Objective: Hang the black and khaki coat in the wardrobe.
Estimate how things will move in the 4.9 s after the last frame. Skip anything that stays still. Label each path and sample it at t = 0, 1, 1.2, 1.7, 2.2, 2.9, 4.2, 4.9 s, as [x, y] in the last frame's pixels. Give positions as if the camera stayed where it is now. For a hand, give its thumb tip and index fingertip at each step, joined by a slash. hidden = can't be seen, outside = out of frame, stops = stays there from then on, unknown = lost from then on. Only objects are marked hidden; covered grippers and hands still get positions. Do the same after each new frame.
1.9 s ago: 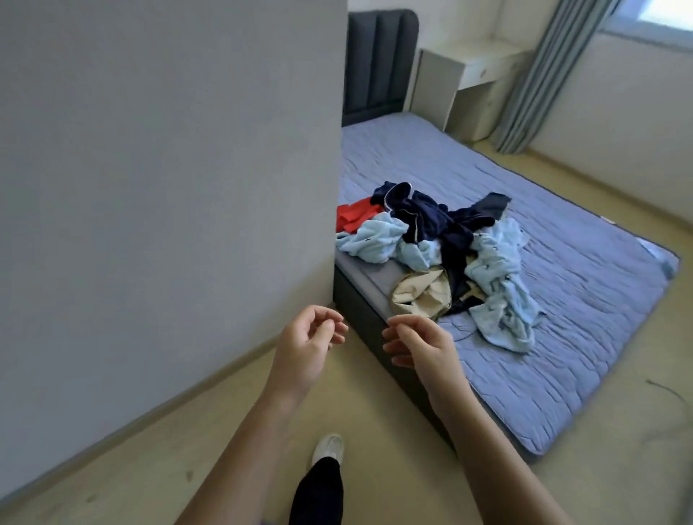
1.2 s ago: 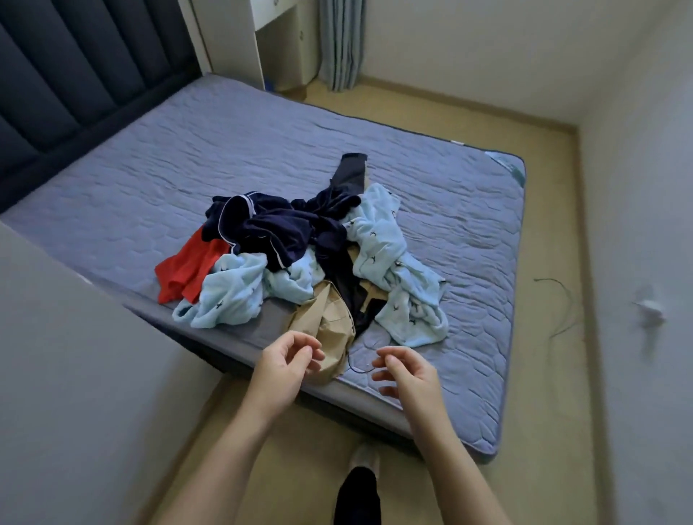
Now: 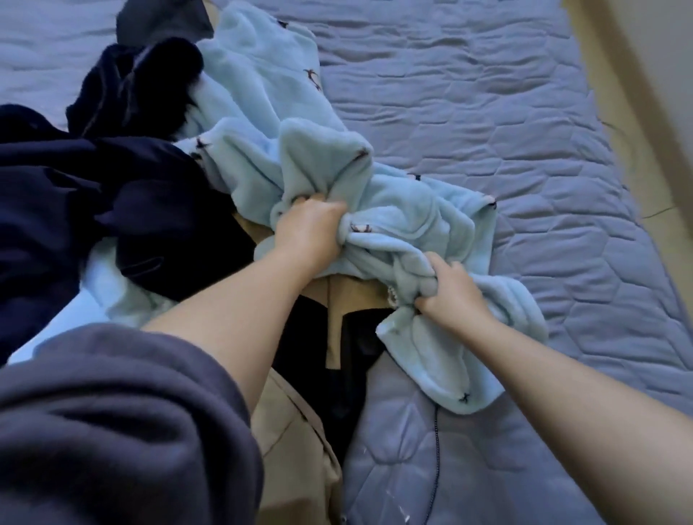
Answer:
black and khaki hooded coat: [319, 346] [319, 346] [319, 346] [289, 319] [164, 202] hidden [439, 414] [394, 346]
light blue fleece pajama top: [357, 206] outside outside stops
left hand: [337, 223]/[335, 215] outside outside [218, 444]/[213, 399] unknown
right hand: [413, 293]/[412, 262] [147, 326]/[140, 245] [252, 393]/[256, 308] [317, 429]/[315, 430] unknown

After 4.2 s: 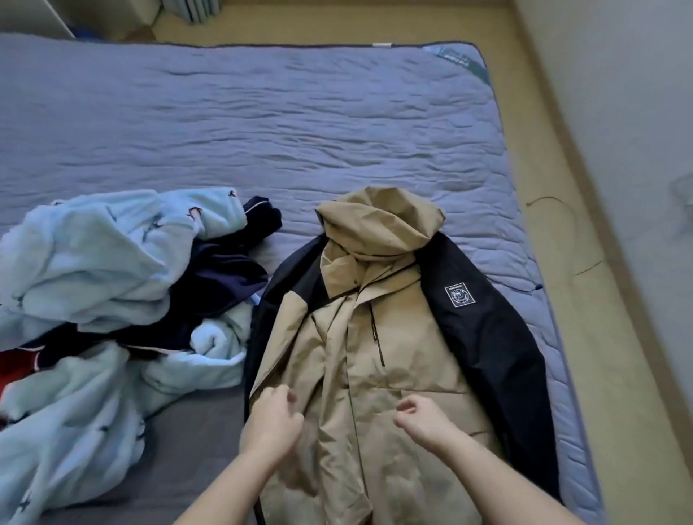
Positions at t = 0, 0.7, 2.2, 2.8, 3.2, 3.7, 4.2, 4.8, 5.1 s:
black and khaki hooded coat: [379, 379] [370, 354] hidden hidden hidden hidden [415, 157] [361, 312] [358, 313]
left hand: [296, 409]/[298, 402] [329, 284]/[332, 274] unknown
right hand: [394, 416]/[394, 408] [387, 282]/[409, 264] unknown

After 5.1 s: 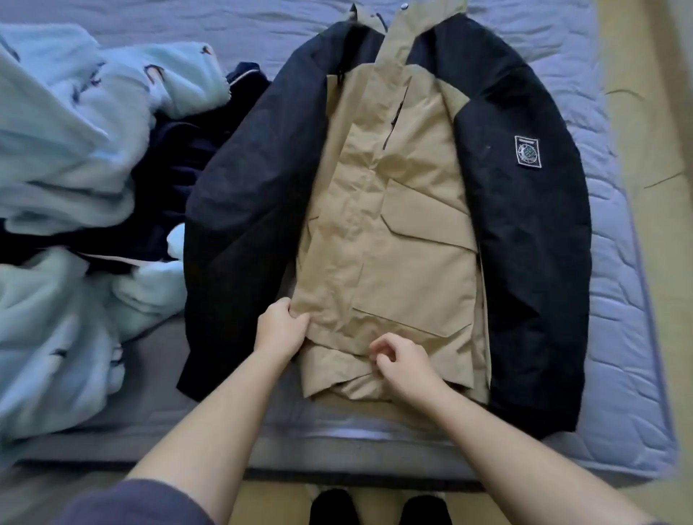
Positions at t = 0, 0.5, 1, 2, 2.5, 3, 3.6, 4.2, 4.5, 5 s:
black and khaki hooded coat: [384, 217] [392, 226] [401, 224] [423, 221] [429, 227] [416, 231] [401, 235] stops
left hand: [307, 313]/[302, 316] [382, 363]/[382, 365] [386, 343]/[394, 347] [451, 353]/[437, 356] [413, 321]/[423, 327] [397, 361]/[397, 365] [415, 339]/[406, 336] [423, 321]/[416, 312] [420, 317]/[413, 304] [424, 317]/[414, 304]
right hand: [379, 354]/[366, 350] [386, 328]/[384, 326] [403, 335]/[402, 345] [568, 333]/[583, 331] [522, 345]/[529, 342] [438, 360]/[432, 351] [454, 365]/[440, 339] [451, 349]/[452, 332] [448, 344]/[450, 329] [452, 342]/[453, 329]

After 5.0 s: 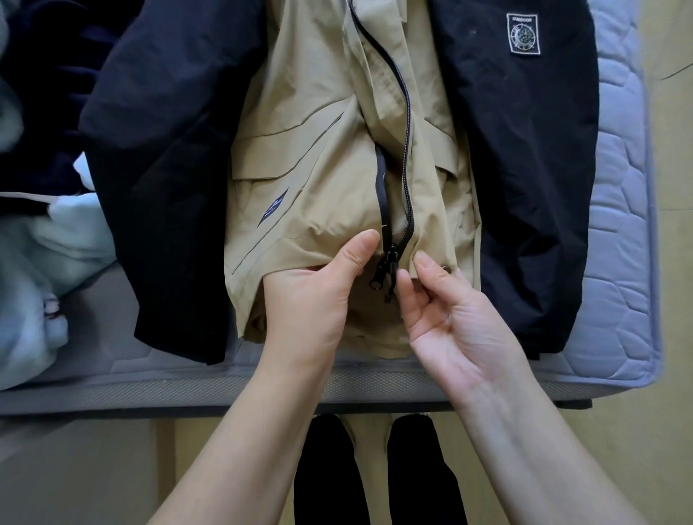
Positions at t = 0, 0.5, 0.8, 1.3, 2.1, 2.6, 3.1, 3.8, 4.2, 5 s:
black and khaki hooded coat: [357, 124] [362, 129] [356, 132] [329, 107] [310, 103] [315, 108] [323, 99] [339, 86] [346, 104] [350, 106]
left hand: [378, 231]/[365, 216] [382, 264]/[373, 249] [366, 270]/[360, 282] [357, 293]/[306, 343] [319, 277]/[319, 289] [307, 297]/[304, 321] [271, 325]/[242, 350] [368, 170]/[350, 188] [328, 270]/[317, 279] [345, 173]/[341, 181]
right hand: [414, 260]/[419, 245] [411, 258]/[425, 253] [399, 271]/[404, 262] [400, 308]/[431, 288] [330, 279]/[336, 295] [408, 134]/[383, 155] [425, 123]/[400, 138] [404, 76]/[376, 99] outside [443, 8]/[409, 27]

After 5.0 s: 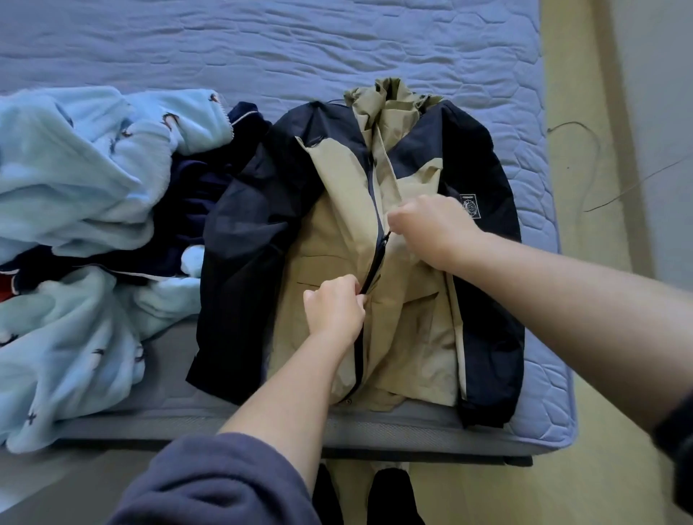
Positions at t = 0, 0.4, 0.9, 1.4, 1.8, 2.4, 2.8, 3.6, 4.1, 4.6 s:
black and khaki hooded coat: [366, 254] [365, 254] [365, 254] [365, 257] [366, 260] [364, 259] [366, 263] [394, 273] [300, 354] hidden
left hand: [359, 286]/[356, 290] [335, 324]/[332, 329] [380, 258]/[358, 252] [379, 256]/[367, 268] [371, 257]/[359, 272] [377, 258]/[361, 270] [374, 267]/[358, 280] [359, 234]/[374, 224] [164, 299]/[223, 220] unknown
right hand: [416, 224]/[400, 226] [418, 204]/[398, 206] [389, 234]/[391, 245] [392, 240]/[400, 247] [424, 248]/[423, 252] [383, 252]/[390, 241] [402, 202]/[391, 202] [436, 240]/[428, 262] [475, 213]/[470, 181] unknown

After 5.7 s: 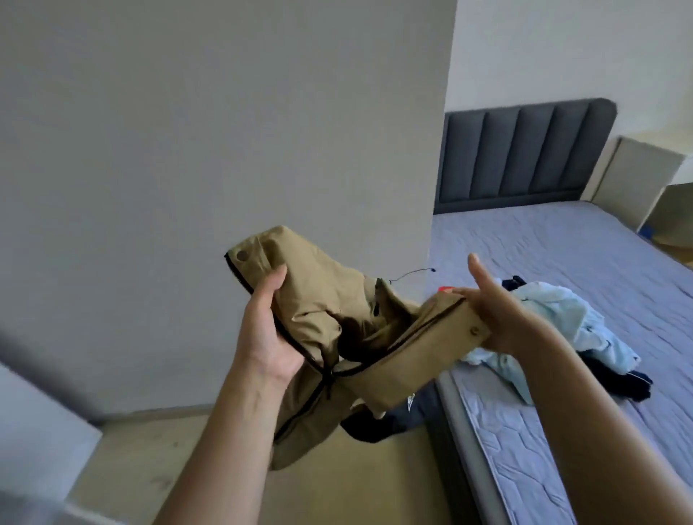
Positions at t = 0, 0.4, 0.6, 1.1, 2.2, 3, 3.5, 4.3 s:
black and khaki hooded coat: [346, 352] outside outside outside hidden hidden hidden outside
left hand: [291, 267]/[315, 258] outside outside unknown
right hand: [461, 254]/[431, 301] [156, 444]/[157, 434] outside outside unknown

